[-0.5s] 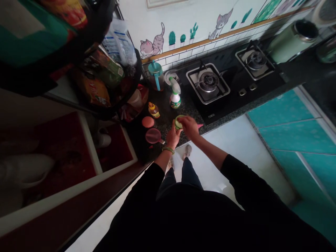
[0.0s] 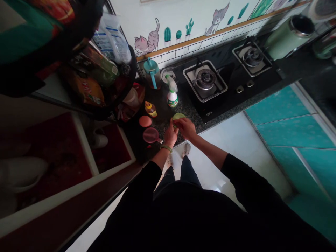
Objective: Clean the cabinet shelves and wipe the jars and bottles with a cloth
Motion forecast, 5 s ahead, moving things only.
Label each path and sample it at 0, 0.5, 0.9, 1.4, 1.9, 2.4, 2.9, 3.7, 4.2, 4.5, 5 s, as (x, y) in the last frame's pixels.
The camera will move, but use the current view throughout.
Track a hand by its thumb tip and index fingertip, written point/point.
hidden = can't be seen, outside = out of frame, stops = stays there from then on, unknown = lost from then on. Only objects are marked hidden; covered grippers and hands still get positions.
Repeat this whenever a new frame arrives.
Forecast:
pink cloth: (193, 126) (190, 126) (192, 128) (194, 130) (197, 132) (198, 133) (186, 120) (180, 129) (183, 131) (183, 131) (187, 135)
left hand: (176, 129)/(171, 121) (178, 127)/(171, 119) (176, 129)/(170, 120) (177, 128)/(170, 120) (177, 128)/(171, 120) (177, 128)/(171, 120) (179, 127)/(172, 120) (171, 122)/(181, 125) unknown
right hand: (175, 124)/(173, 123) (188, 124)/(185, 123) (174, 123)/(171, 123) (181, 125)/(178, 124) (179, 123)/(177, 123) (181, 124)/(178, 123) (186, 118)/(183, 116) (178, 129)/(175, 127) (181, 131)/(178, 128) (181, 131)/(177, 129) (191, 130)/(190, 128)

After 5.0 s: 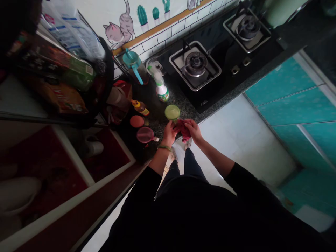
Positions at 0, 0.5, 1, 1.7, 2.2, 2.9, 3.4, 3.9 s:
pink cloth: (183, 130) (182, 134) (177, 135) stops
left hand: (172, 120)/(177, 120) (181, 131)/(180, 128) (172, 126)/(172, 125) (174, 123)/(173, 123) (173, 121)/(171, 122) (175, 120)/(174, 120) (177, 120)/(179, 120) (175, 120)/(178, 121)
right hand: (186, 123)/(184, 121) (182, 127)/(185, 129) (178, 122)/(179, 122) (178, 120)/(179, 121) (177, 121)/(179, 122) (179, 122)/(180, 121) (176, 118)/(179, 119) (177, 120)/(178, 120)

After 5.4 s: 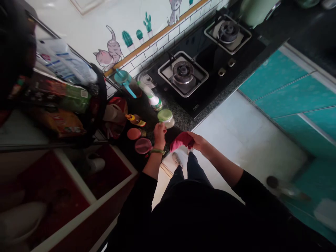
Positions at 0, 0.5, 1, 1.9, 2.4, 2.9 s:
clear jar with green lid: (166, 118) (163, 100) (153, 85) hidden hidden (152, 155)
pink cloth: (182, 141) (183, 101) (215, 103) hidden (253, 182) (213, 192)
left hand: (164, 120)/(163, 127) (156, 113)/(163, 114) (150, 121)/(158, 133) unknown
right hand: (186, 132)/(182, 135) (165, 139)/(171, 105) (162, 159)/(193, 94) unknown

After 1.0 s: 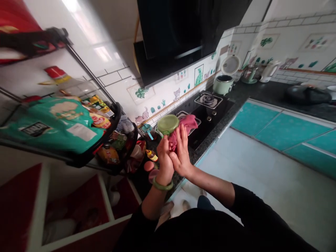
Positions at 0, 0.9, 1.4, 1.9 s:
clear jar with green lid: (168, 126) (163, 128) (178, 145) (168, 143)
pink cloth: (185, 127) (197, 134) (201, 150) (190, 158)
left hand: (167, 135)/(170, 144) (159, 143)/(161, 162) (159, 149)/(150, 171) (147, 142)/(138, 162)
right hand: (171, 148)/(178, 126) (171, 155)/(180, 129) (186, 115)/(174, 122) (183, 124)/(170, 128)

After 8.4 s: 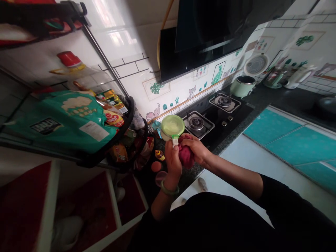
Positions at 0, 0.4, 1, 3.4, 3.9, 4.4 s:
clear jar with green lid: (172, 128) (165, 132) (154, 138) hidden (6, 227) (6, 227)
pink cloth: (186, 153) (187, 151) (179, 149) (188, 152) (192, 157) (196, 162)

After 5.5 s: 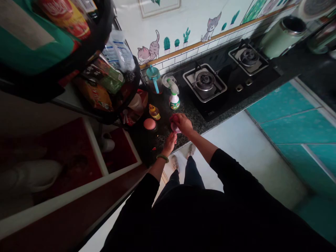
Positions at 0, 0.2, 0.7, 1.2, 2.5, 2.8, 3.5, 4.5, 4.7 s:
pink cloth: (175, 120) (183, 113) (182, 129) (178, 137) (186, 138) (184, 138) (180, 141) stops
clear jar with pink lid: (176, 127) (178, 127) (178, 126) hidden (178, 121) (178, 121) (178, 121) (176, 120) (175, 117)
right hand: (174, 121)/(174, 115) (180, 116)/(180, 110) (183, 133)/(179, 130) (176, 140)/(173, 136) (191, 133)/(187, 135) (179, 144)/(187, 132) (177, 130)/(177, 131) (179, 131)/(181, 132) (179, 128)/(180, 130)

